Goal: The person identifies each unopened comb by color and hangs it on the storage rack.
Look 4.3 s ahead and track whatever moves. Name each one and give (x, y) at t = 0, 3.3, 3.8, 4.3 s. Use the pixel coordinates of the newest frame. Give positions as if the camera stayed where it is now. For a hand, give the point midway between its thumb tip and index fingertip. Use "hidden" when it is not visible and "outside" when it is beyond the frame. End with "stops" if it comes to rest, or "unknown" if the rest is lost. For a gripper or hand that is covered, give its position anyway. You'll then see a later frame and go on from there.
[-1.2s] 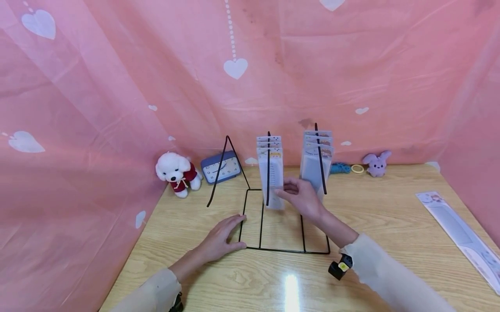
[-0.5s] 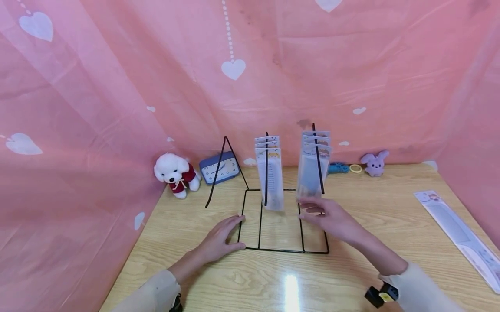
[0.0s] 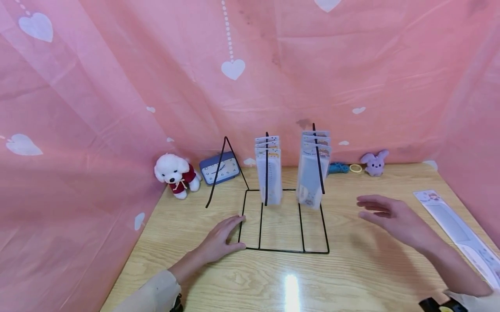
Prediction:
packaged light blue comb: (460, 235) (457, 234) (446, 223) hidden
right hand: (366, 205) (469, 228) (459, 219) unknown

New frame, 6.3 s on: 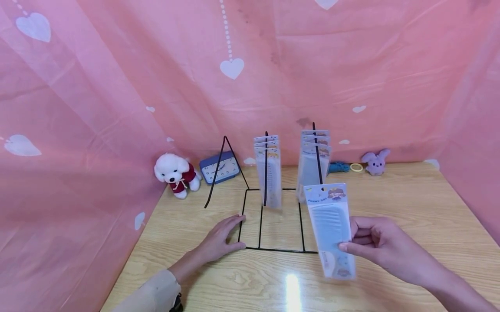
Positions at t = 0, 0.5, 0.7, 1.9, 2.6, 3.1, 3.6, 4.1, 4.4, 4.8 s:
packaged light blue comb: (331, 232) (329, 234) (329, 234) (320, 211) (315, 196) (314, 190) (314, 187) stops
right hand: (351, 246) (348, 246) (347, 246) (334, 221) (329, 205) (329, 199) (328, 197) (336, 193) (349, 195) (362, 200)

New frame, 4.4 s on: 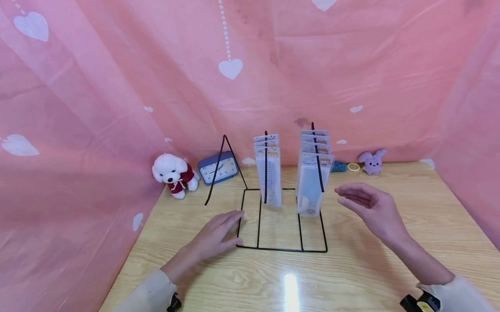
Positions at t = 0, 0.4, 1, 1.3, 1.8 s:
left hand: (251, 226) (244, 222) (235, 221) (229, 217) (225, 213)
right hand: (348, 194) (361, 199) (370, 205) (373, 207) (378, 212)

